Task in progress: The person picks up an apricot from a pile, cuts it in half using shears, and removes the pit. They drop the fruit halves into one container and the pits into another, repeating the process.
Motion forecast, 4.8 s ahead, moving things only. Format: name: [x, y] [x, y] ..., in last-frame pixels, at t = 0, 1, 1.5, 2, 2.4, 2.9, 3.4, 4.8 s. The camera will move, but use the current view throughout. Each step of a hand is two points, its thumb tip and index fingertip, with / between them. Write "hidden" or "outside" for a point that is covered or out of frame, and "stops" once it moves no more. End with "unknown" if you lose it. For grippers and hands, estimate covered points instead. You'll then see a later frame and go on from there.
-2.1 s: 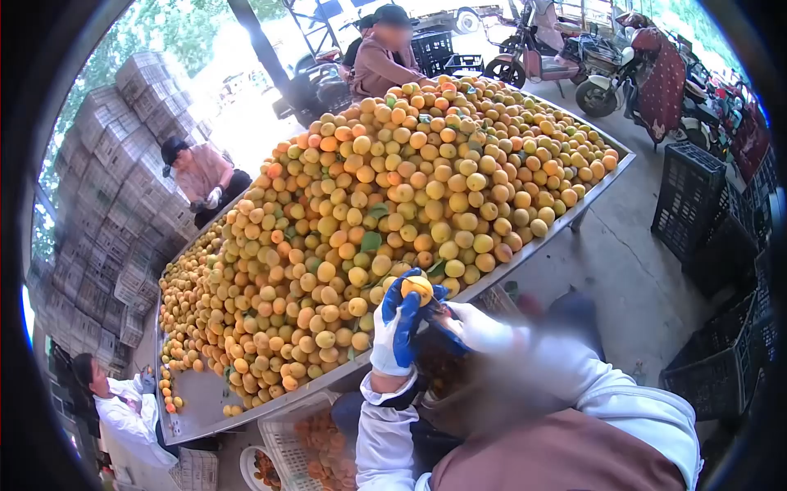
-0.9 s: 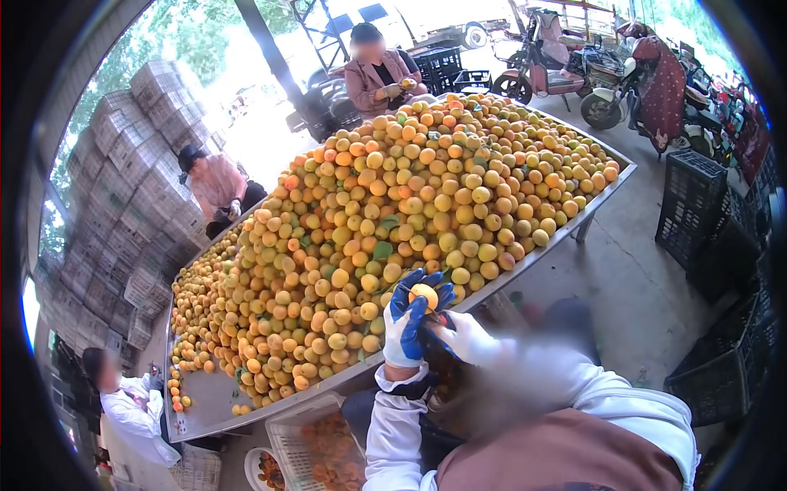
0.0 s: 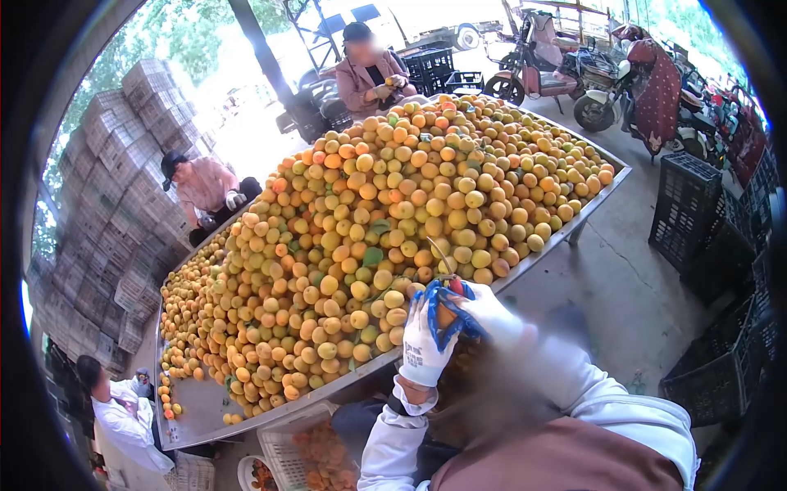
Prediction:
curved knife with red handle: [453, 281] [462, 278] [452, 292] [454, 268] [433, 298] [519, 250] [505, 279] [507, 251]
yellow-orange apricot: [444, 312] [446, 304] [436, 305] [426, 306] [430, 326] [463, 319] hidden [461, 309]
left hand: [460, 321]/[437, 294] [447, 300]/[436, 286] [430, 297]/[444, 286] [396, 304]/[412, 294] [410, 306]/[423, 295] [442, 297]/[463, 301] [457, 298]/[465, 292] [449, 292]/[460, 300]
right hand: [445, 288]/[443, 296] [444, 287]/[445, 291] [432, 310]/[449, 294] [448, 283]/[443, 288] [429, 314]/[434, 300] [504, 246]/[493, 264] [485, 270]/[478, 281] [485, 247]/[471, 240]

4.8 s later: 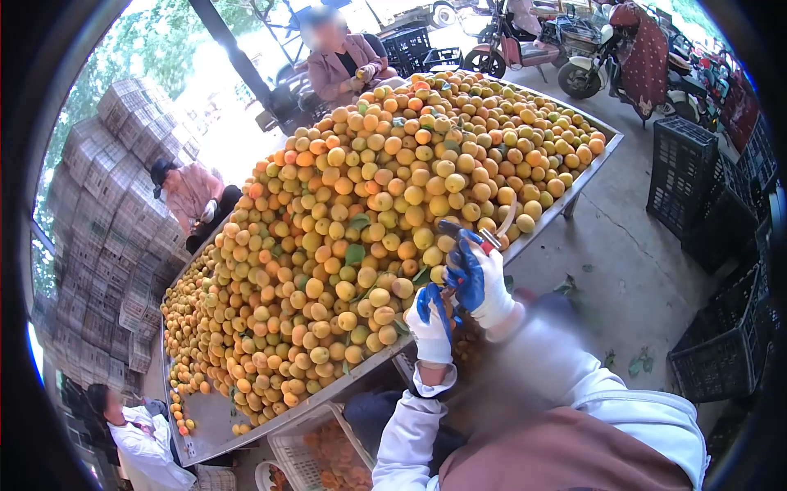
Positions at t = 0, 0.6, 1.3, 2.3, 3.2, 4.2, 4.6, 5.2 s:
curved knife with red handle: [491, 241] [504, 247] [507, 251] [508, 254] [508, 243] [504, 246] [500, 253] [500, 304]
yellow-orange apricot: [445, 307] [456, 290] [450, 305] [447, 299] [456, 287] [447, 290] hidden hidden
left hand: [432, 289]/[445, 295] [440, 287]/[453, 297] [426, 285]/[448, 274] [426, 291]/[444, 289] [440, 284]/[447, 280] [427, 281]/[442, 283] [432, 280]/[450, 282] [452, 294]/[468, 282]
right hand: [465, 238]/[449, 232] [481, 237]/[478, 259] [482, 240]/[479, 269] [487, 239]/[471, 254] [491, 231]/[476, 245] [488, 234]/[477, 257] [469, 246]/[462, 257] [462, 300]/[454, 305]

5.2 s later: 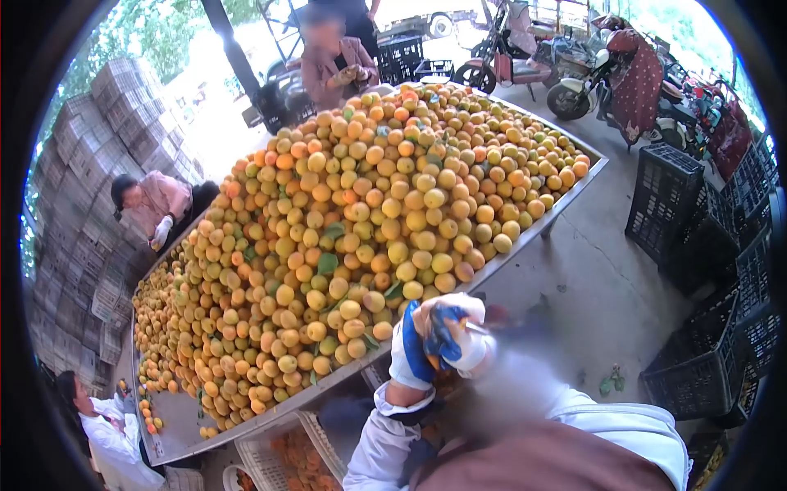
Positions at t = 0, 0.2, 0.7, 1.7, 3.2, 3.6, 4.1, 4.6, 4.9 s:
curved knife with red handle: [473, 328] [464, 339] [473, 321] [487, 286] [517, 266] [504, 279] [472, 298] [489, 267] [486, 268]
yellow-orange apricot: hidden hidden hidden [419, 337] [439, 330] [443, 329] [439, 326] [434, 323] [432, 327]
left hand: [425, 314]/[441, 301] [413, 313]/[432, 308] [410, 310]/[422, 309] [406, 315]/[435, 315] [436, 320]/[445, 297] [442, 316]/[440, 296] [422, 303]/[433, 294] [421, 301]/[430, 313] [420, 307]/[425, 319]
right hand: [434, 322]/[426, 326] [428, 333]/[421, 327] [422, 305]/[420, 304] [463, 286]/[443, 294] [499, 249]/[475, 264] [481, 263]/[467, 266] [447, 285]/[438, 282] [471, 258]/[457, 272] [469, 257]/[461, 275]

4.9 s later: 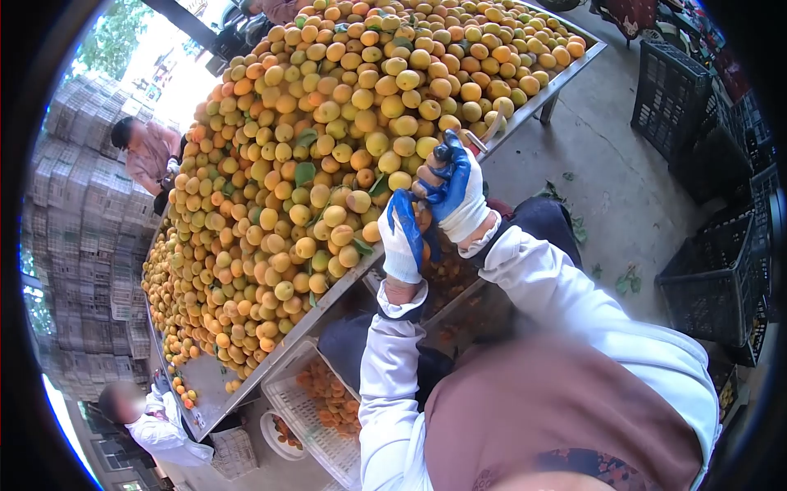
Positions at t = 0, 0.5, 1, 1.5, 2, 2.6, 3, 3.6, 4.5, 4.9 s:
curved knife with red handle: [476, 144] [475, 145] [479, 150] [475, 152] [470, 160] [406, 212] [403, 240] [400, 222] [422, 185] [445, 166]
yellow-orange apricot: [422, 218] hidden hidden hidden [412, 226] [395, 245] [405, 261] [374, 273] [323, 292] [279, 387]
left hand: [405, 198]/[414, 211] [405, 196]/[410, 196] [412, 210]/[411, 207] [419, 211]/[412, 205] [391, 209]/[397, 211] [366, 209]/[394, 201] [370, 214]/[397, 213] [373, 218]/[389, 210] [284, 276]/[314, 260] [259, 379]/[248, 375]
right hand: [454, 134]/[447, 154] [446, 137]/[438, 154] [448, 142]/[441, 163] [448, 143]/[444, 161] [444, 147]/[439, 163] [404, 243]/[392, 205] [410, 239]/[394, 213] [401, 229]/[389, 209] [412, 197]/[414, 197] [428, 186]/[436, 183]

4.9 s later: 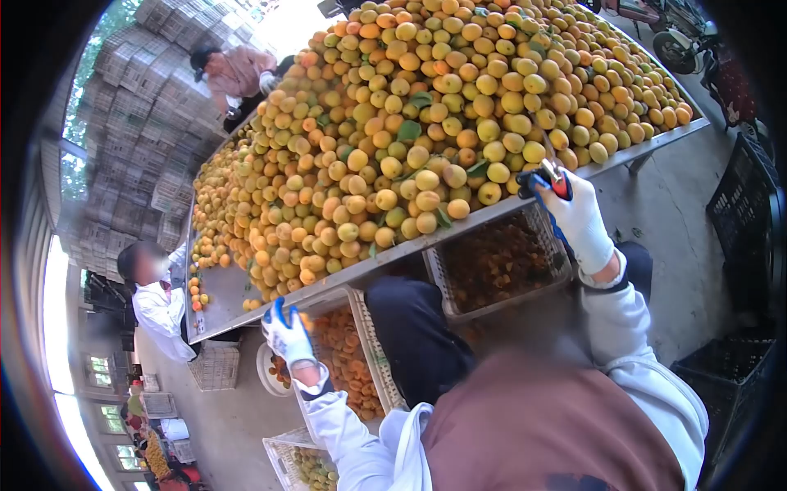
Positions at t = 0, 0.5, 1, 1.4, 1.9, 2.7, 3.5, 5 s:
curved knife with red handle: [555, 174] [514, 176] [495, 184] [484, 200] [485, 207] [464, 205] [506, 170] [472, 205]
yellow-orange apricot: hidden hidden hidden [353, 135] [433, 166] [438, 173] [425, 172] [435, 164]
left hand: [287, 307]/[278, 299] [314, 147]/[294, 145] [318, 143]/[297, 141] [343, 151]/[347, 121] [432, 179]/[428, 137] [425, 169]/[456, 174] [440, 176]/[423, 160] [430, 176]/[434, 153]
right hand: [535, 185]/[541, 186] [524, 195]/[523, 187] [513, 208]/[504, 183] [495, 219]/[485, 198] [488, 228]/[486, 214] [457, 221]/[457, 210] [493, 183]/[483, 177] [466, 214]/[460, 218]

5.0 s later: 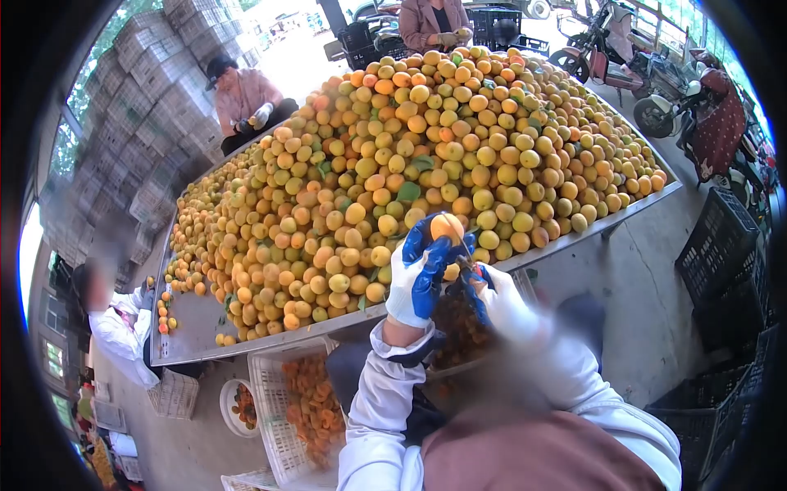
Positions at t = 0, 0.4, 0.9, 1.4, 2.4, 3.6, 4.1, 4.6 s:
curved knife with red handle: [472, 269] [472, 262] [471, 265] [474, 270] [477, 275] [506, 238] [507, 241] [520, 249]
yellow-orange apricot: [446, 230] [450, 232] [453, 235] [461, 237] [444, 239] [490, 264] [493, 269] hidden
left hand: [443, 240]/[444, 219] [454, 248]/[440, 213] [440, 243]/[458, 229] [463, 252]/[447, 214] [449, 246]/[442, 219] [500, 274]/[487, 245] [502, 276]/[486, 250] [492, 249]/[496, 239]
right hand: [466, 276]/[459, 279] [468, 274]/[459, 277] [465, 275]/[459, 276] [466, 278]/[458, 276] [466, 288]/[470, 293] [503, 243]/[488, 260] [498, 247]/[486, 261] [502, 249]/[502, 253]

